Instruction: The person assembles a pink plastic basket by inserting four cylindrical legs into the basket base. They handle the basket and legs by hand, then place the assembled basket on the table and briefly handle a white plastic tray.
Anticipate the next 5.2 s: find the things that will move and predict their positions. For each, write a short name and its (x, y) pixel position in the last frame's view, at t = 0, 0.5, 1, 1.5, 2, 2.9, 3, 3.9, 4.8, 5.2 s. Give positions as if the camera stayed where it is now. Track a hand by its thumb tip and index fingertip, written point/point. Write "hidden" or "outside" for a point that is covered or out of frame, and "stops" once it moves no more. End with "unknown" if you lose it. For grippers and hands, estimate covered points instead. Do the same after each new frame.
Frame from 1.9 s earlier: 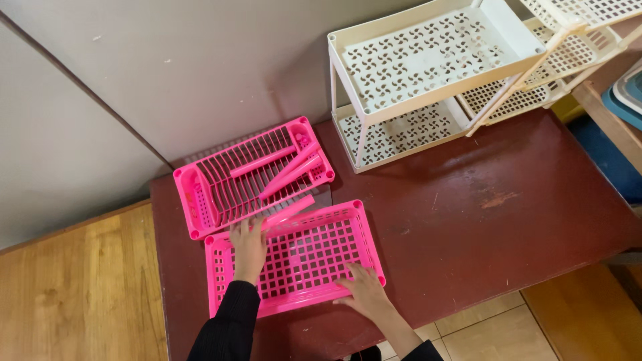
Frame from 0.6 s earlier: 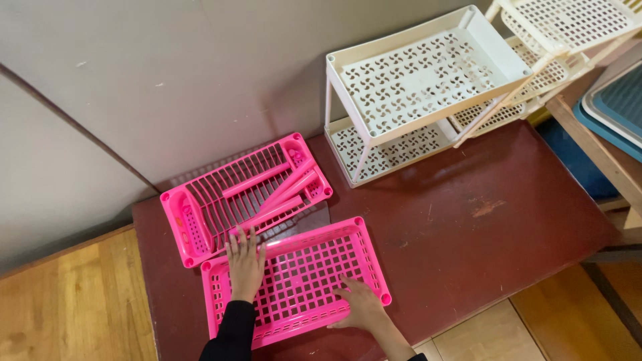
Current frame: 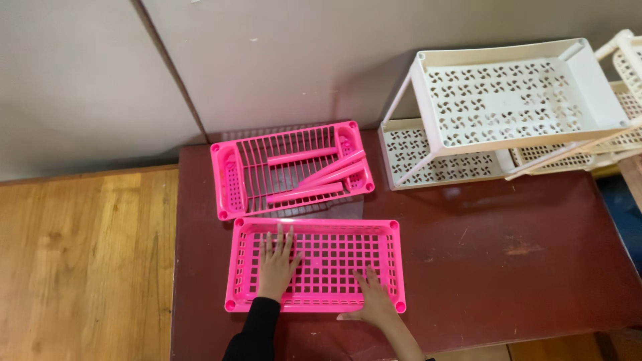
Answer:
pink lattice basket: (316, 265) (319, 261) (329, 263) (340, 261) (343, 264) (344, 265) (346, 265) (299, 203) (275, 171) (278, 168)
left hand: (303, 252)/(290, 227) (303, 265)/(293, 242) (296, 252)/(295, 233) (315, 217)/(318, 206) (331, 218)/(346, 208) (314, 207)/(304, 183) (321, 202)/(307, 180) (281, 160)/(284, 153) (304, 174)/(299, 141) (314, 207)/(331, 186)
right hand: (341, 322)/(357, 271) (345, 319)/(360, 267) (360, 283)/(378, 258) (401, 265)/(412, 247) (420, 275)/(428, 253) (417, 279)/(428, 270) (418, 280)/(428, 272) (389, 236)/(398, 220) (353, 222)/(368, 204) (354, 231)/(361, 213)

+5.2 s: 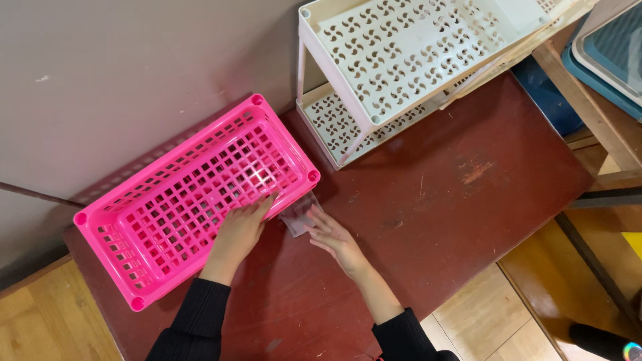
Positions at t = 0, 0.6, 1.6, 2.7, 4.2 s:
pink lattice basket: (199, 201) (208, 186) stops
white two-tier rack with pinwheel holes: (413, 45) (413, 45) (413, 45) (413, 45) (434, 105)
left hand: (263, 223)/(271, 192) (304, 234)/(301, 211) (402, 197)/(403, 170) (391, 160)/(416, 144) (324, 192)/(321, 188)
right hand: (316, 233)/(316, 208) (355, 234)/(354, 219) (482, 211)/(484, 195) (478, 144)/(488, 110) (464, 160)/(484, 149)

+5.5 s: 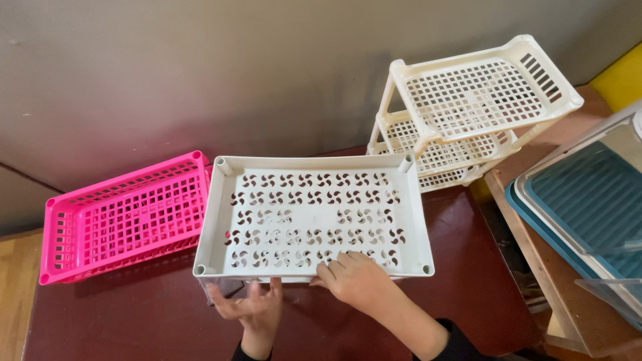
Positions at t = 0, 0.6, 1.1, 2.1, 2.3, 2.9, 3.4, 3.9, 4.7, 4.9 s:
white two-tier rack with pinwheel holes: (315, 219) (328, 239) (349, 242) (362, 254) (366, 253) (357, 250) (366, 251) (400, 257) (390, 288) (329, 270)
left hand: (275, 260)/(241, 263) (373, 292)/(386, 271) (425, 295)/(397, 297) (433, 295)/(401, 302) (435, 295)/(402, 303) (437, 299)/(402, 303) (434, 300)/(403, 307) (409, 314)/(386, 306) (359, 316)/(345, 347) (338, 322)/(326, 348)
right hand: (313, 282)/(328, 271) (384, 300)/(381, 284) (382, 277)/(385, 278) (391, 283)/(393, 289) (398, 284)/(390, 282) (390, 291)/(392, 297) (399, 307)/(395, 293) (431, 261)/(412, 256) (400, 231)/(408, 197) (385, 253)/(376, 237)

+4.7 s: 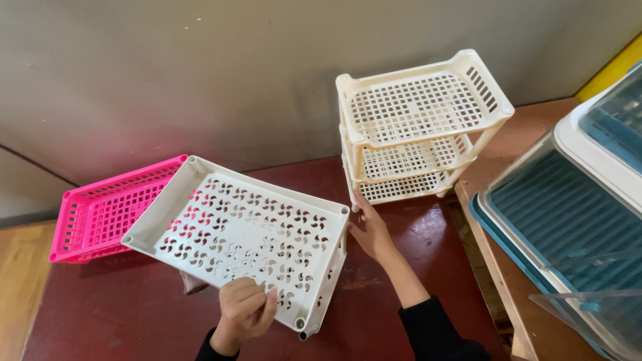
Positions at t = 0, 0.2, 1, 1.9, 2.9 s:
white two-tier rack with pinwheel holes: (244, 238) (242, 240) (254, 222) (257, 244) (219, 231)
left hand: (274, 286)/(257, 310) (256, 290)/(242, 312) (211, 264)/(203, 263) (296, 349)/(277, 350) (254, 333)/(215, 341)
right hand: (349, 225)/(357, 194) (337, 246)/(333, 232) (316, 292)/(314, 291) (317, 317)/(316, 326) (263, 313)/(274, 303)

